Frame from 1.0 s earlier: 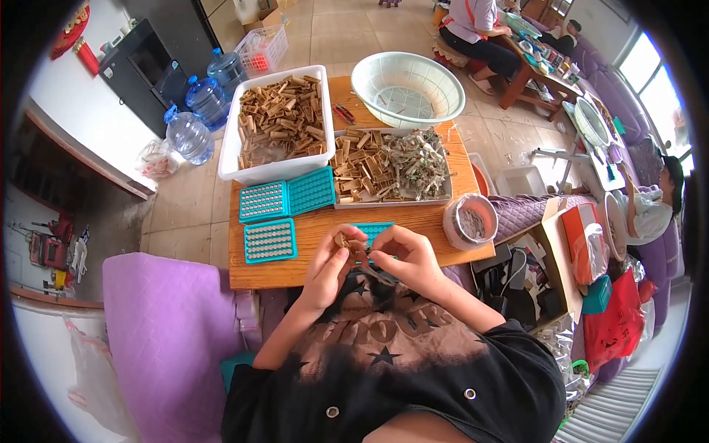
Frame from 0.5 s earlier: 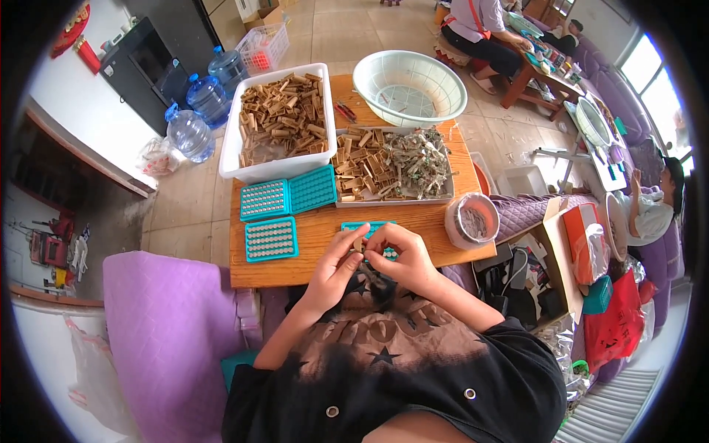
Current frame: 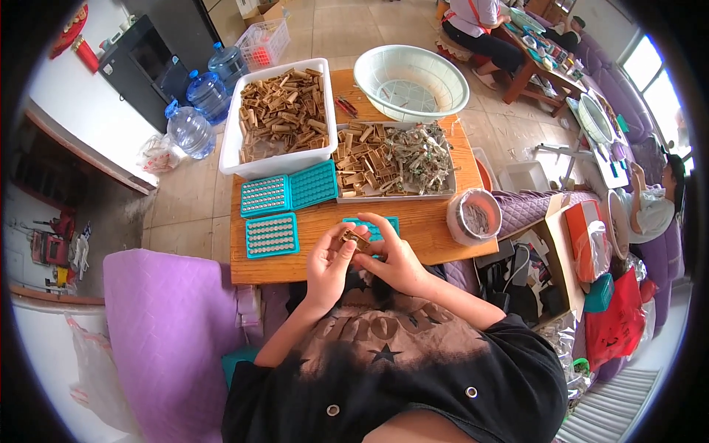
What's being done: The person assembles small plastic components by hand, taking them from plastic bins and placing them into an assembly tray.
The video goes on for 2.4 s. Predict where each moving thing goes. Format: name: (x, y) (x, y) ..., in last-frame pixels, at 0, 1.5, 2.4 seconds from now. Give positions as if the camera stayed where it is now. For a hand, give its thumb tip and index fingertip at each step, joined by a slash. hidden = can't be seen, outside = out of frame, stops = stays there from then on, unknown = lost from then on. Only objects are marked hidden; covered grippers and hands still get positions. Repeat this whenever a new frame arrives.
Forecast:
small brown plastic component: (357, 240) (364, 251) (337, 250)
left hand: (351, 241)/(351, 223) (360, 253)/(365, 239) (327, 243)/(331, 231)
right hand: (360, 259)/(363, 220) (373, 245)/(371, 240) (365, 239)/(363, 233)

